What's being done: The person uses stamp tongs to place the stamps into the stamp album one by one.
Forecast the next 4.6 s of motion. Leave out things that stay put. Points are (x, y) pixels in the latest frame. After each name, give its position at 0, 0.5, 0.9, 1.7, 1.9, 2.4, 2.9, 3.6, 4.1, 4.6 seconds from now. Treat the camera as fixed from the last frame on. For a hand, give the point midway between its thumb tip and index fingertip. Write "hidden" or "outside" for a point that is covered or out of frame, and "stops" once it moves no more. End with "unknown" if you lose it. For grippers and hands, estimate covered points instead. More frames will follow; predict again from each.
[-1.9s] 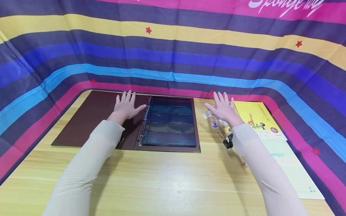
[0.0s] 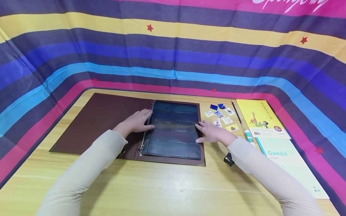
brown ring-binder stamp album: (137, 128) (137, 135) (134, 141) (133, 143) stops
metal stamp tongs: hidden hidden (226, 136) (226, 136) (226, 135) (225, 133) (235, 126) (243, 135) (233, 136) (238, 138)
blue picture stamp with white border: hidden (238, 140) (238, 140) (238, 140) (238, 140) (238, 140) (238, 140) (238, 140) (227, 140) (226, 139)
right hand: (196, 133) (199, 142) (200, 146) (221, 133) (227, 137) (226, 135) (238, 127) (244, 138) (230, 140) (240, 140)

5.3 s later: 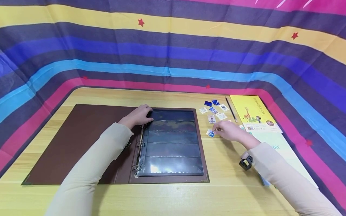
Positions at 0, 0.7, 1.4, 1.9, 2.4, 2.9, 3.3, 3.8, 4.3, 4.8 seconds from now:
metal stamp tongs: (217, 129) (223, 129) (219, 130) (218, 129) (219, 130) (216, 124) (198, 112) (179, 105) (171, 104) (170, 107)
blue picture stamp with white border: (211, 133) (214, 130) (211, 131) (210, 133) (209, 133) (207, 129) (189, 114) (170, 107) (162, 106) (161, 108)
right hand: (215, 133) (224, 132) (221, 132) (220, 131) (221, 133) (218, 126) (201, 113) (180, 105) (172, 105) (170, 107)

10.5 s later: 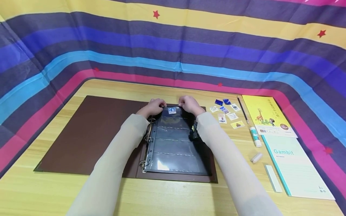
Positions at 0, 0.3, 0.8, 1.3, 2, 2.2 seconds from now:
metal stamp tongs: (180, 106) (179, 107) (189, 99) (224, 108) (229, 114) (229, 115)
right hand: (179, 105) (179, 106) (190, 99) (222, 110) (232, 115) (232, 115)

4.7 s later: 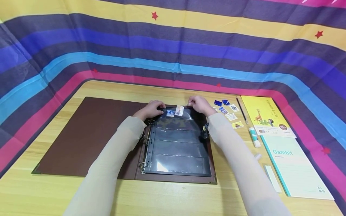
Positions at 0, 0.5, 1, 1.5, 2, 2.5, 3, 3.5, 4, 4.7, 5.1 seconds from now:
metal stamp tongs: (188, 106) (187, 107) (192, 101) (227, 106) (246, 119) (245, 121) (242, 118) (223, 100) (205, 100) (201, 107) (202, 108)
yellow rectangular stamp: (237, 125) (237, 125) (237, 125) (237, 125) (237, 125) (236, 127) (232, 124) (211, 107) (195, 105) (192, 111) (194, 114)
right hand: (190, 104) (188, 106) (193, 101) (227, 108) (248, 121) (249, 123) (247, 119) (225, 101) (207, 100) (202, 106) (203, 108)

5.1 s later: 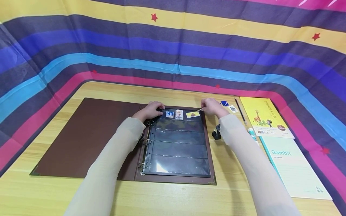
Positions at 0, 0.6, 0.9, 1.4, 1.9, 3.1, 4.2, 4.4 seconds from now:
metal stamp tongs: (201, 109) (201, 108) (200, 109) (198, 107) (197, 108) stops
right hand: (202, 109) (203, 106) (202, 107) (199, 106) (198, 106) (194, 106) stops

